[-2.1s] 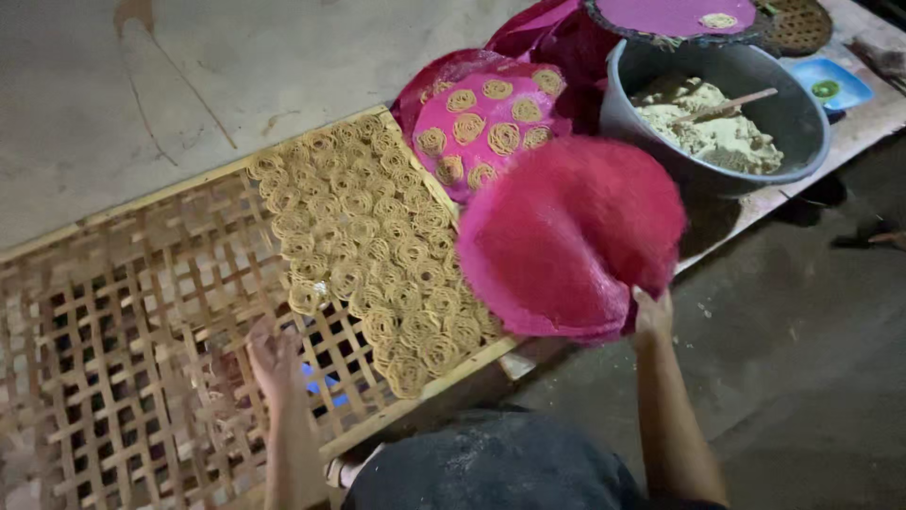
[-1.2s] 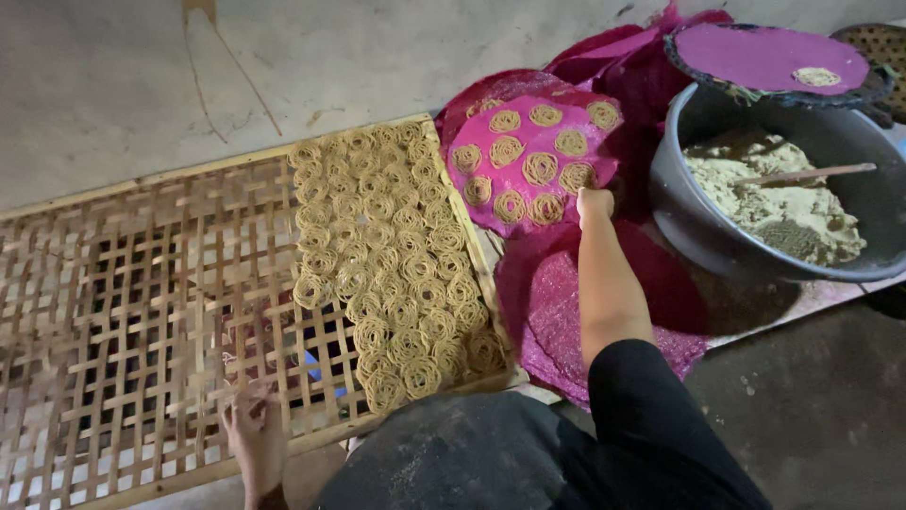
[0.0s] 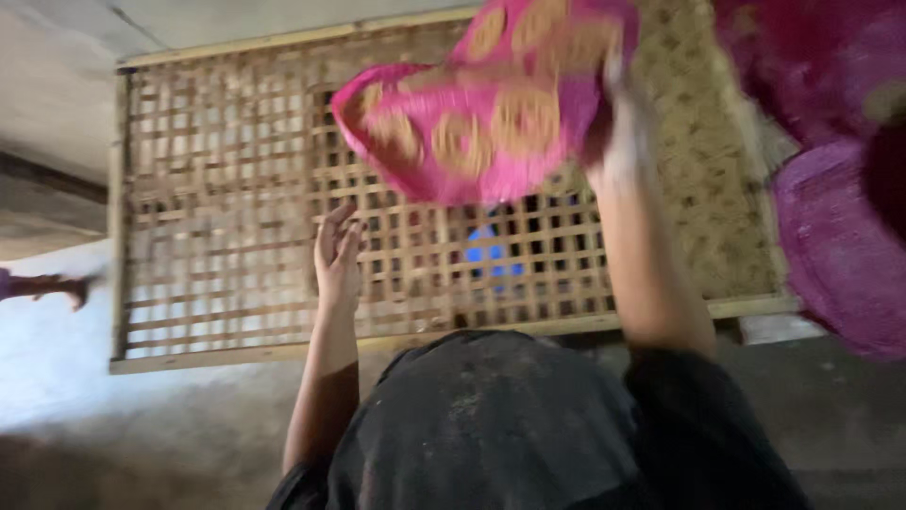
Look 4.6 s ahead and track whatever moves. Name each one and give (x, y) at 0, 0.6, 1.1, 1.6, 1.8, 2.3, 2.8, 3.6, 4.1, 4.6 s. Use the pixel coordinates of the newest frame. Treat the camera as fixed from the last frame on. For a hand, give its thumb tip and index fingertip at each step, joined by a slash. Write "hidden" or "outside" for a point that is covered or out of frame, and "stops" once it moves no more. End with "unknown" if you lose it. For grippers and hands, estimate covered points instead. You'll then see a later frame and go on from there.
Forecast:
round bright pink mesh mat: (488, 106) (407, 223) stops
coiled dough cracker: hidden (455, 197) (474, 186) (567, 200) (572, 202) stops
coiled dough cracker: hidden (424, 161) (424, 161) (422, 151) (457, 156) (574, 241) (590, 235) stops
coiled dough cracker: hidden (465, 249) (465, 249) (465, 249) (465, 249) (465, 249) (474, 250) (589, 271) stops
coiled dough cracker: hidden (420, 234) (420, 234) (420, 234) (420, 234) (420, 234) (420, 234) (423, 236) (590, 303) (600, 299)
left hand: (354, 228)/(349, 208) (426, 210)/(423, 198) (416, 157)/(397, 129) (445, 141)/(434, 140) (473, 156)/(463, 149) (472, 250)/(478, 220) (491, 261)/(484, 254) (440, 244)/(429, 239) (437, 296)/(451, 263) (443, 283)/(445, 273)
right hand: (614, 76)/(592, 59) (447, 215)/(446, 207) (470, 177)/(476, 175) (579, 201)/(588, 194) (582, 204)/(593, 190) (579, 245)/(583, 234) (546, 253)/(539, 253) (558, 276)/(582, 259) (583, 300)/(588, 286) (536, 293)/(540, 286)

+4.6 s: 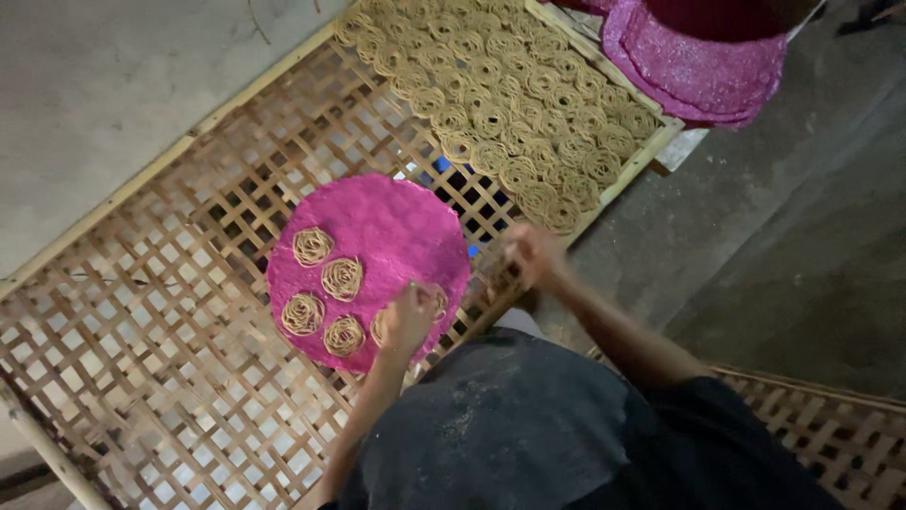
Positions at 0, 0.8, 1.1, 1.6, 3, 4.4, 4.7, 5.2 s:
round bright pink mesh mat: (368, 272) (368, 272) (368, 272) (368, 272) (389, 254) (367, 221) (345, 236) (346, 246)
coiled dough cracker: (429, 300) (342, 59) (321, 50) stops
coiled dough cracker: (311, 246) (311, 246) (311, 246) (311, 220) (345, 62) stops
coiled dough cracker: (341, 278) (341, 278) (341, 278) (341, 278) hidden (332, 220) (359, 207) (387, 101)
coiled dough cracker: (303, 313) (303, 313) (303, 313) (303, 313) (323, 244) (367, 79) stops
left hand: (432, 297)/(426, 288) (292, 269)/(263, 268) (281, 247)/(268, 246) (321, 218)/(298, 215) (300, 266)/(303, 258) (298, 256)/(300, 240) (265, 270)/(285, 254) (280, 315)/(280, 310)
right hand: (512, 247)/(510, 239) (327, 52)/(322, 26) (319, 43)/(302, 17) (368, 192)/(361, 186) (323, 241)/(322, 236) (319, 226)/(321, 218) (359, 196)/(357, 195) (392, 94)/(384, 80)

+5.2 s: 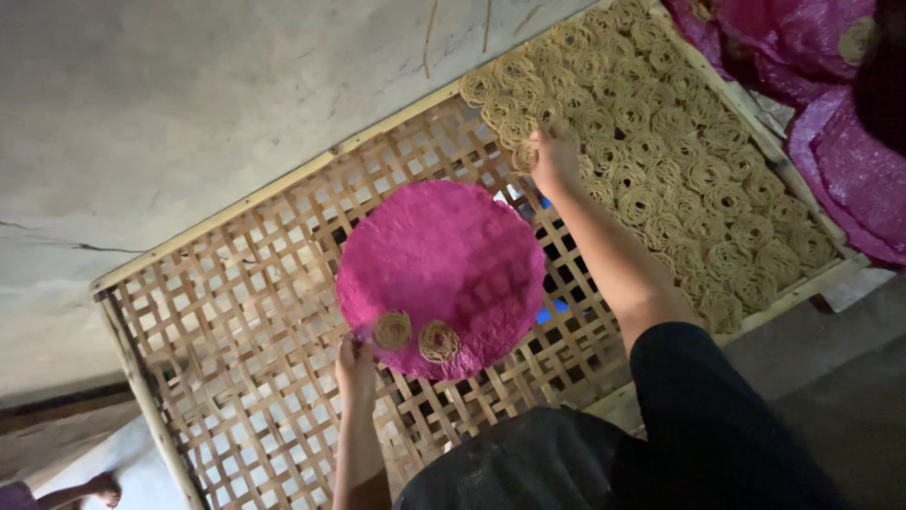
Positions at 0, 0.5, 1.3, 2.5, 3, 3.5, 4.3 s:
round bright pink mesh mat: (440, 279) (454, 260) (447, 259) (461, 275) (884, 165) (893, 177) (893, 177)
round crimson mesh mat: (811, 4) (811, 4) (811, 4) (811, 4) (811, 4) (811, 4) outside
coiled dough cracker: (439, 340) (468, 278) (544, 185) hidden hidden hidden hidden
coiled dough cracker: (392, 330) (416, 325) (453, 317) hidden hidden hidden hidden
left hand: (368, 338)/(367, 330) (394, 306)/(400, 304) (416, 329)/(422, 316) (459, 328)/(445, 296) (567, 281)/(558, 268) (607, 261)/(588, 249) (569, 286)/(552, 274)
right hand: (534, 146)/(530, 132) (469, 266)/(462, 261) (451, 303)/(450, 298) (511, 264)/(495, 252) outside (778, 85)/(826, 38) outside

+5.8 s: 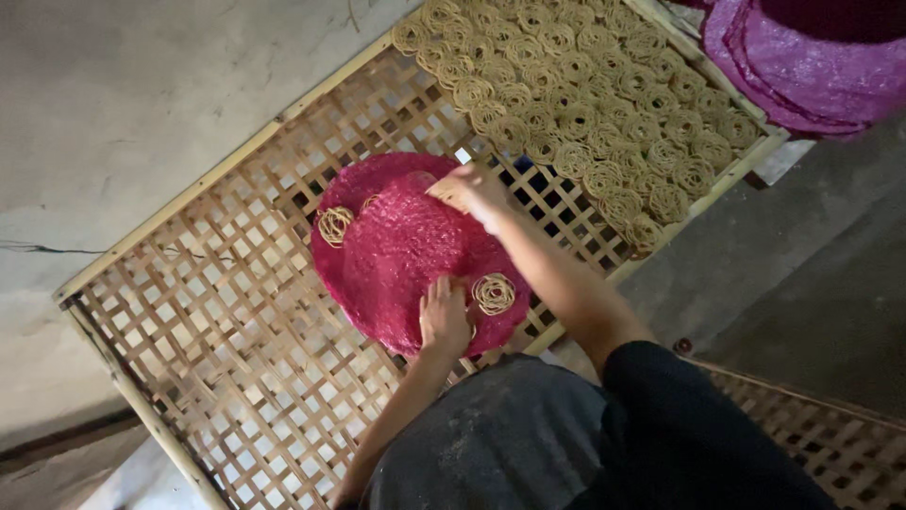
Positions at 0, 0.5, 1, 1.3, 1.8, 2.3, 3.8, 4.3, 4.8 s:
round crimson mesh mat: (422, 266) (422, 266) (422, 266) (422, 266) (422, 266) (422, 266) (443, 281) (621, 137) (831, 62)
coiled dough cracker: (449, 188) (509, 134) (509, 134) (509, 134) (509, 134) (509, 134) hidden hidden hidden
coiled dough cracker: hidden (459, 210) (537, 156) (517, 164) (523, 164) (523, 164) hidden hidden hidden
coiled dough cracker: (493, 293) (493, 293) (497, 300) (500, 299) (500, 233) (548, 181) hidden hidden hidden
coiled dough cracker: hidden (454, 319) (454, 319) (454, 319) (454, 319) (454, 319) (591, 213) hidden hidden
left hand: (459, 311)/(456, 293) (488, 305)/(484, 289) (499, 298)/(492, 283) (500, 297)/(495, 281) (492, 265)/(480, 242) (408, 330)/(376, 310) (380, 331)/(370, 312) (580, 198)/(557, 170) (480, 248)/(469, 235)
right hand: (448, 188)/(445, 188) (459, 239)/(456, 217) (537, 147)/(532, 143) (522, 155)/(524, 141) (507, 220)/(493, 227) (552, 179)/(554, 152) (575, 187)/(583, 172) (677, 117)/(663, 107) (881, 62)/(893, 62)

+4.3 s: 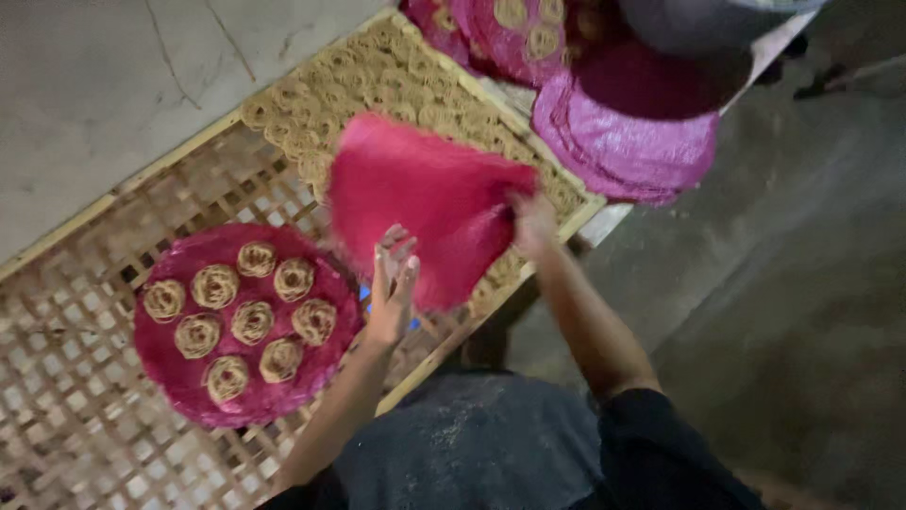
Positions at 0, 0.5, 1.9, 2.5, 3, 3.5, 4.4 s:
round crimson mesh mat: (425, 210) (631, 144) (651, 148) stops
coiled dough cracker: (293, 278) (293, 278) (432, 289) (439, 286) (439, 286) (439, 286) hidden
coiled dough cracker: (314, 320) (314, 320) (334, 315) (400, 340) (470, 305) (466, 306) hidden
left hand: (411, 265)/(395, 237) (322, 315)/(310, 303) (339, 319)/(329, 287) (383, 366)/(371, 339) (341, 372)/(336, 353) (326, 376)/(320, 357) (230, 386)/(215, 375)
right hand: (506, 186)/(497, 176) (678, 137)/(692, 137) (436, 281)/(440, 276) (410, 332)/(399, 332) (476, 302)/(489, 284) (511, 274)/(519, 267) (321, 290)/(320, 273)

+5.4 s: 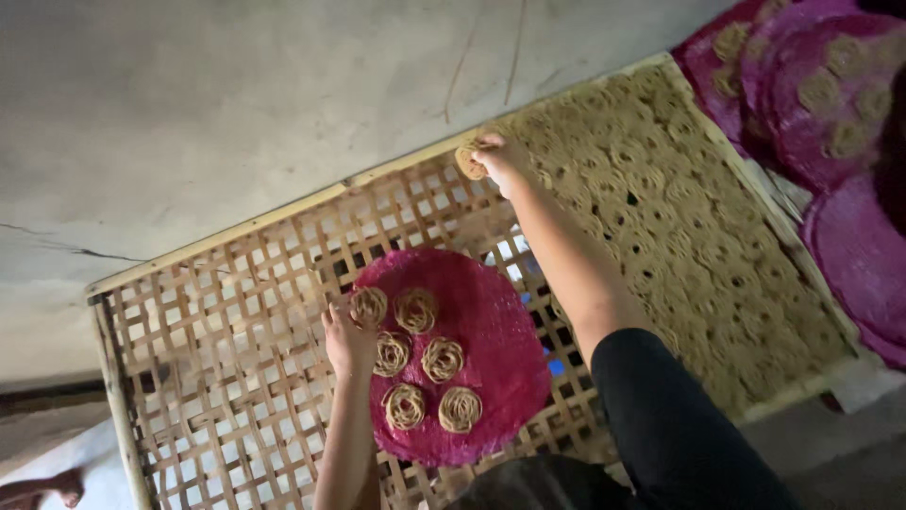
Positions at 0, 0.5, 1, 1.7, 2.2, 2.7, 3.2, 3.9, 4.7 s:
round crimson mesh mat: (443, 354) (443, 354) (443, 354) (443, 354) (449, 352) (424, 341) (395, 328) stops
coiled dough cracker: (367, 306) (369, 302) (399, 303) (482, 172) (483, 174) (483, 174) (483, 174) hidden hidden
coiled dough cracker: (416, 310) (416, 310) (416, 310) (416, 310) (426, 305) (438, 291) (495, 193) stops
coiled dough cracker: (442, 358) (442, 358) (442, 358) (442, 358) (442, 358) (442, 358) (442, 358) (442, 358) (419, 309)
coiled dough cracker: (389, 353) (389, 353) (389, 353) (389, 353) (389, 353) (389, 353) (389, 353) (389, 353) (348, 340)
left hand: (367, 311)/(348, 296) (375, 303)/(365, 296) (410, 306)/(401, 290) (361, 355)/(333, 336) (389, 339)/(398, 318) (350, 333)/(363, 317) (313, 363)/(284, 345) (352, 359)/(343, 340) (349, 340)/(343, 337)
right hand: (464, 145)/(469, 131) (453, 183)/(450, 165) (415, 301)/(413, 307) (483, 165)/(488, 150) (422, 313)/(428, 300) (452, 290)/(449, 289) (510, 164)/(512, 166) (491, 205)/(490, 182) (432, 300)/(433, 295)

